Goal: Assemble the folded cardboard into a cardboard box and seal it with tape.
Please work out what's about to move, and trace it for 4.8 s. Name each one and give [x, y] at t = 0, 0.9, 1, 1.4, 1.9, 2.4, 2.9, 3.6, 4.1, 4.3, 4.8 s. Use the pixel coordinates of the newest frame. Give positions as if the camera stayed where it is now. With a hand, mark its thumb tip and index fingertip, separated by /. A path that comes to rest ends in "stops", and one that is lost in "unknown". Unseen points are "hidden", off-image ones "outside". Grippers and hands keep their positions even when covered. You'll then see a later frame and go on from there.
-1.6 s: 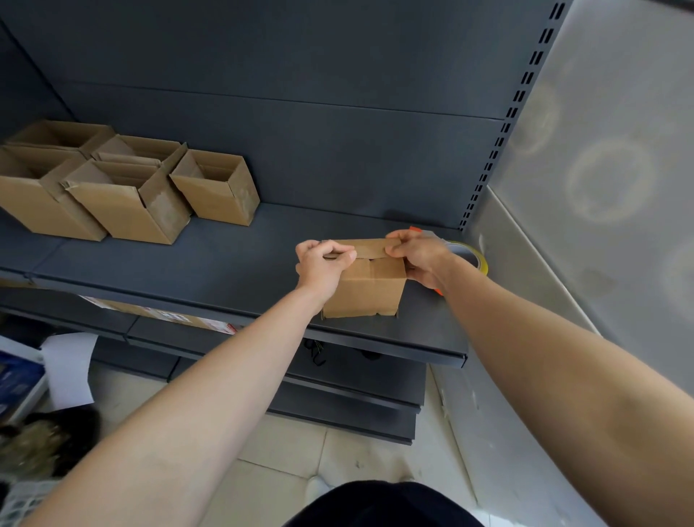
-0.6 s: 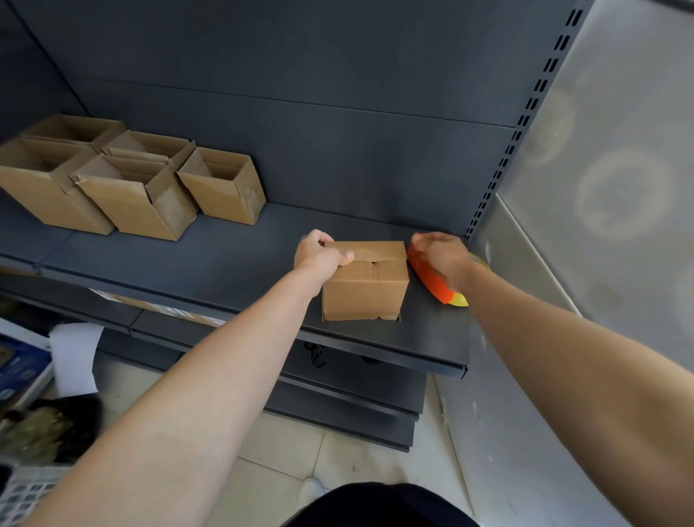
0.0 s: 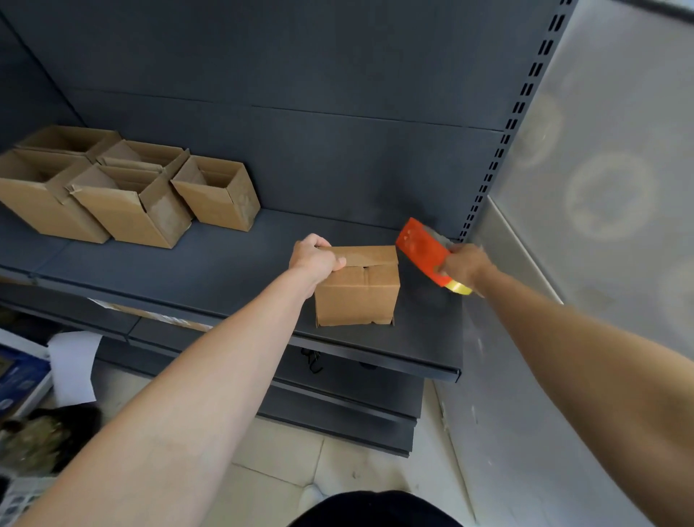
small brown cardboard box: [357, 286] [375, 291] stops
orange tape dispenser with tape roll: [438, 259] [380, 233] [380, 232] [379, 233] [398, 230] [399, 229] [437, 228] [451, 242] [415, 217] [413, 233] [412, 236]
left hand: [340, 258]/[332, 249] [307, 213]/[327, 243] [312, 210]/[333, 248] [320, 240]/[327, 244] [286, 251]/[293, 262] [320, 233]/[319, 242] [322, 242]/[322, 243] [331, 232]/[331, 229] [321, 230]/[318, 230] [316, 227]/[315, 229] [319, 272]/[320, 274]
right hand: [439, 266]/[439, 263] [371, 205]/[386, 222] [371, 205]/[386, 222] [372, 203]/[387, 224] [385, 205]/[398, 223] [395, 200]/[405, 219] [423, 205]/[438, 220] [435, 211]/[447, 227] [406, 185]/[418, 202] [406, 204]/[419, 222] [400, 206]/[414, 222]

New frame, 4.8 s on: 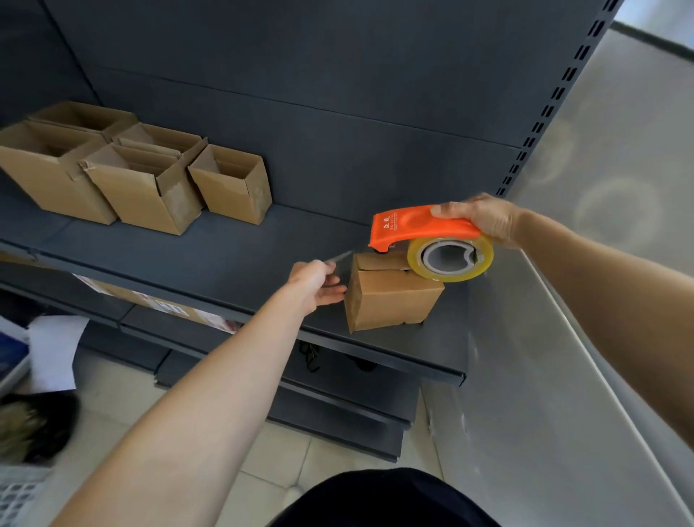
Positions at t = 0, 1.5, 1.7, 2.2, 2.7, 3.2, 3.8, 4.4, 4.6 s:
small brown cardboard box: [390, 293] [390, 293] [390, 293] [393, 296] [397, 293] [401, 288] [382, 277] stops
orange tape dispenser with tape roll: [436, 239] [431, 242] [431, 242] [431, 242] [439, 241] [471, 235] [539, 231] [504, 265] [491, 268]
left hand: [335, 269]/[336, 271] [357, 283]/[354, 296] [354, 279]/[351, 295] [358, 297]/[344, 257] [389, 300]/[371, 250] [382, 298]/[375, 251] [354, 288]/[358, 244] stops
right hand: [426, 210]/[436, 226] [418, 210]/[429, 225] [418, 210]/[430, 225] [416, 211]/[429, 224] [421, 216]/[434, 230] [453, 214]/[462, 223] [539, 212]/[527, 227] [482, 248]/[496, 255] [469, 254]/[486, 260]

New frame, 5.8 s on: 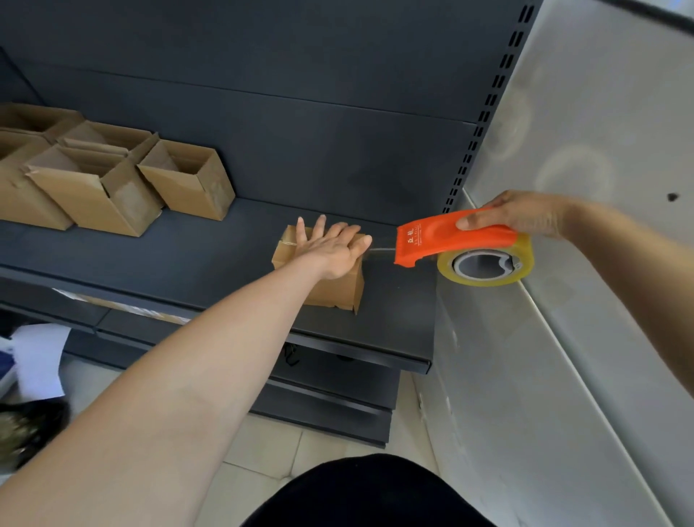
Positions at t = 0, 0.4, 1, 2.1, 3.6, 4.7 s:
small brown cardboard box: [320, 268] [320, 268] [317, 270] [313, 267] [306, 267] [293, 261]
orange tape dispenser with tape roll: [470, 247] [448, 262] [396, 263] [407, 263] stops
left hand: [365, 235]/[354, 223] [362, 238]/[353, 222] [363, 270]/[351, 234] [343, 293]/[351, 233] [264, 235]/[271, 244] [259, 245]/[257, 242]
right hand: [458, 228]/[460, 237] [420, 247]/[447, 249] [370, 248]/[396, 235] [395, 273]/[411, 256] [342, 267]/[328, 269] [325, 222]/[332, 250]

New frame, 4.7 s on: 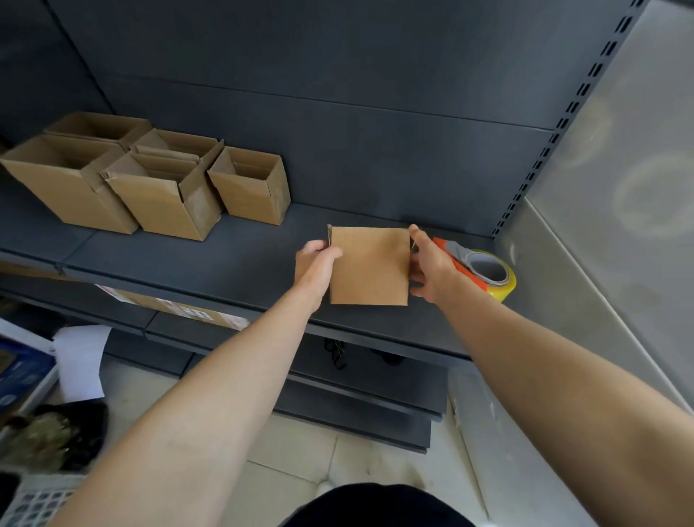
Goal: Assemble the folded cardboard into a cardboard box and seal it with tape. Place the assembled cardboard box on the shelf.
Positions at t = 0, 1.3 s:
small brown cardboard box: [370, 265] [278, 225]
left hand: [340, 249]/[334, 246] [234, 197]/[229, 207]
right hand: [404, 227]/[403, 254] [309, 175]/[310, 203]

